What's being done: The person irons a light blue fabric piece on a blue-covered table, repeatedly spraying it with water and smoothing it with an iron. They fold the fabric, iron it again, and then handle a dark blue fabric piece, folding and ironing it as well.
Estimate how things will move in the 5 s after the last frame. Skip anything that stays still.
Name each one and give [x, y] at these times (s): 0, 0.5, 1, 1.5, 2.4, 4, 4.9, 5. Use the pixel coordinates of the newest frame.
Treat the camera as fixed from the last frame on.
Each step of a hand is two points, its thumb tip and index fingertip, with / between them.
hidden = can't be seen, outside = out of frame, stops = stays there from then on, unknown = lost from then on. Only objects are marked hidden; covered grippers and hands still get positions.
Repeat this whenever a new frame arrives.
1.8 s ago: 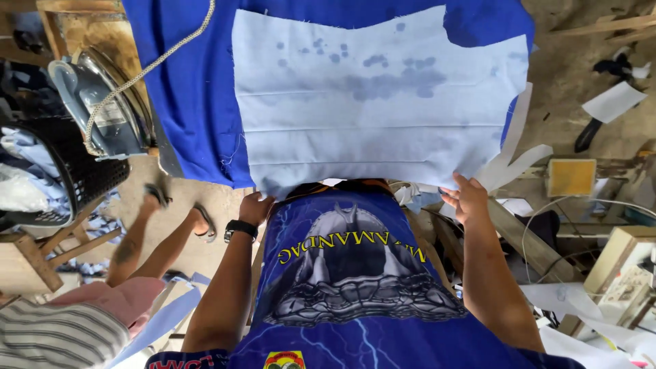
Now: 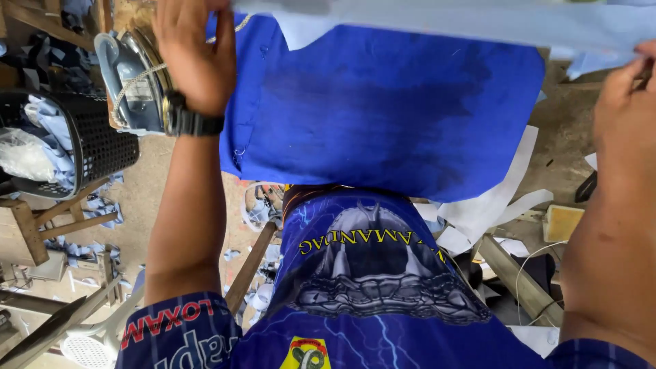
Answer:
large light blue fabric panel: [430, 18] [372, 25] [373, 32] [396, 85] [400, 75] [399, 90] stops
spray bottle with green and white nozzle: hidden outside outside outside outside outside [336, 201] [334, 205]
left hand: [224, 4]/[221, 1] [246, 89]/[249, 82] [241, 93]/[242, 91] [268, 138]/[268, 135] [264, 76]/[264, 82] [262, 144]/[254, 137] [315, 216]/[314, 196] [292, 215]/[286, 196]

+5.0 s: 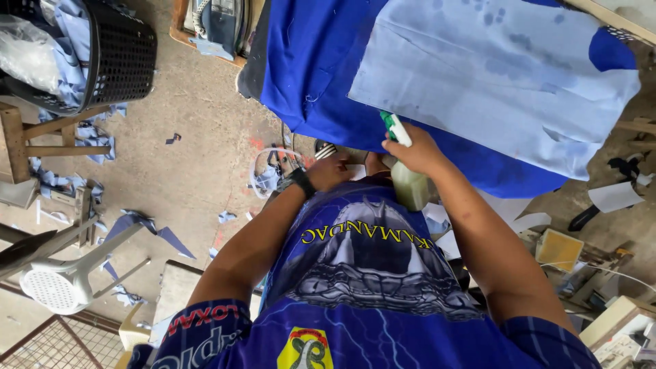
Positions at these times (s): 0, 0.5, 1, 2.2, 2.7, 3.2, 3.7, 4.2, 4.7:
corded clothes iron: [217, 25] [217, 25] [217, 25] [217, 25] [217, 25] outside [291, 40] [470, 82] [535, 154]
spray bottle with green and white nozzle: [407, 174] [426, 192] [434, 205] [499, 217] [490, 193] [586, 119] outside outside outside
left hand: [361, 175]/[348, 157] [271, 201]/[272, 201] [282, 173]/[277, 172] [335, 167]/[324, 167] [279, 119]/[270, 115] [231, 7]/[210, 1] outside/[286, 38] [513, 122]/[486, 100] [457, 139]/[451, 127]
right hand: [386, 143]/[391, 136] [408, 161]/[412, 158] [426, 172]/[434, 163] [499, 183]/[503, 180] [481, 166]/[488, 162] [625, 93]/[620, 97] outside [567, 89]/[572, 68] [544, 153]/[553, 142]

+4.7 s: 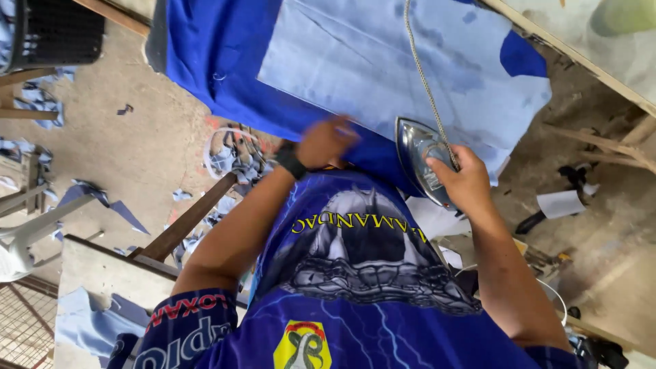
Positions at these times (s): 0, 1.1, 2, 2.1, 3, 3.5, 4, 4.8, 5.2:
corded clothes iron: [430, 162] [337, 116] [286, 94] [275, 89] [449, 185] [416, 162] [331, 112] [482, 160] [511, 179]
left hand: [350, 140]/[349, 127] [268, 82]/[258, 77] [234, 94]/[227, 93] [238, 95]/[231, 93] [269, 85]/[263, 81] [261, 81]/[252, 75] [259, 79]/[253, 73] [301, 54]/[306, 49] [273, 128]/[276, 122]
right hand: [429, 162]/[443, 151] [316, 119]/[343, 107] [253, 97]/[281, 81] [247, 93]/[275, 78] [437, 182]/[457, 171] [402, 162]/[423, 153] [302, 116]/[331, 103] [499, 139]/[505, 142] [540, 166]/[532, 172]

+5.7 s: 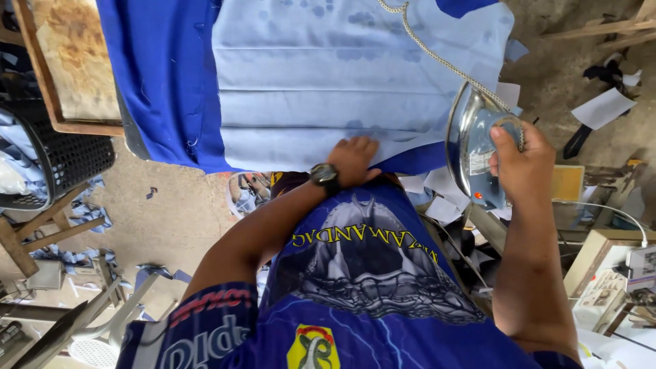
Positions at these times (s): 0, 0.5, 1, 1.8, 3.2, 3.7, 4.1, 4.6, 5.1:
large light blue fabric panel: [354, 82] [353, 89] [350, 89] [316, 73] [299, 68] [292, 72] [323, 84] [332, 86] [321, 83]
corded clothes iron: [484, 146] [465, 129] [420, 114] [303, 110] [233, 117] [239, 125] [413, 121] [413, 112] [404, 120]
left hand: [376, 172]/[371, 149] [388, 185]/[391, 176] [238, 131]/[214, 130] [238, 124]/[236, 129] [231, 132]/[235, 132] [224, 138]/[218, 136] [231, 119]/[224, 126] [229, 123]/[225, 127] [228, 126]/[212, 135]
right hand: [497, 131]/[496, 127] [463, 118]/[468, 114] [392, 138]/[412, 112] [277, 131]/[297, 99] [212, 129]/[234, 102] [222, 131]/[247, 109] [394, 121]/[422, 100] [397, 132]/[413, 104] [386, 142]/[401, 109]

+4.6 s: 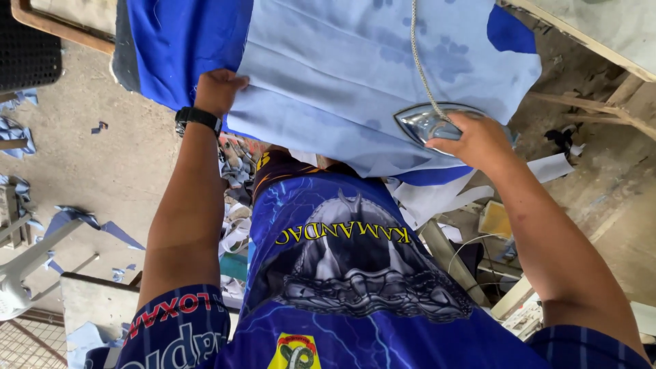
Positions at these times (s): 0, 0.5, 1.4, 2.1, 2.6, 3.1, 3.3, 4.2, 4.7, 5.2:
large light blue fabric panel: [379, 77] [373, 70] [376, 66] [369, 61] [351, 51] [360, 49] [364, 49] [371, 59] [380, 72] [377, 79]
corded clothes iron: [446, 127] [432, 131] [377, 113] [302, 91] [261, 82] [246, 85] [235, 78] [282, 101] [437, 171] [447, 138]
left hand: [248, 78]/[241, 81] [247, 81]/[226, 85] [247, 80]/[240, 87] [237, 75]/[236, 83] [231, 78]/[234, 58] [232, 103]/[226, 94] [234, 107]/[233, 111] [241, 81]/[232, 78] [238, 83]/[241, 82] [246, 82]/[239, 90]
right hand: [428, 141]/[444, 119] [411, 148]/[431, 120] [353, 129]/[379, 101] [273, 107]/[305, 85] [239, 94]/[267, 73] [236, 95]/[268, 77] [224, 91]/[256, 68] [265, 109]/[299, 95] [436, 154]/[448, 158] [431, 144]/[455, 140]

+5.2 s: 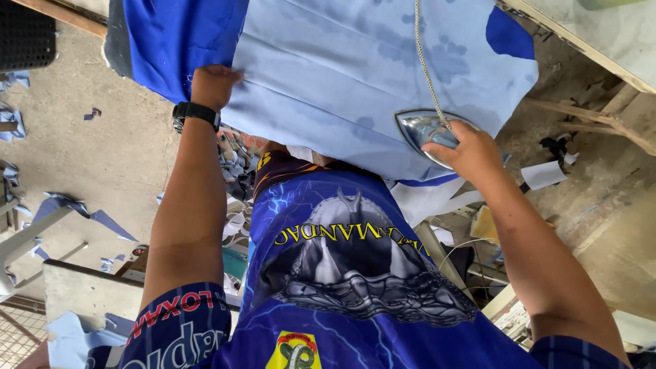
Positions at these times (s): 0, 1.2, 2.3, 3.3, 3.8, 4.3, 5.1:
large light blue fabric panel: [374, 77] [202, 98] outside hidden hidden hidden hidden
corded clothes iron: [441, 138] [115, 40] outside outside stops
small light blue piece with dark blue band: outside outside outside outside outside outside [104, 105]
small light blue piece with dark blue band: hidden hidden hidden outside outside outside [338, 19]
left hand: [241, 74]/[234, 82] [117, 167]/[110, 159] outside [180, 179]/[172, 172] [189, 183]/[182, 178] [234, 91]/[236, 66] [19, 85]/[41, 107]
right hand: [425, 144]/[449, 142] outside/[186, 8] outside outside outside [351, 35]/[349, 48] [269, 60]/[273, 61]

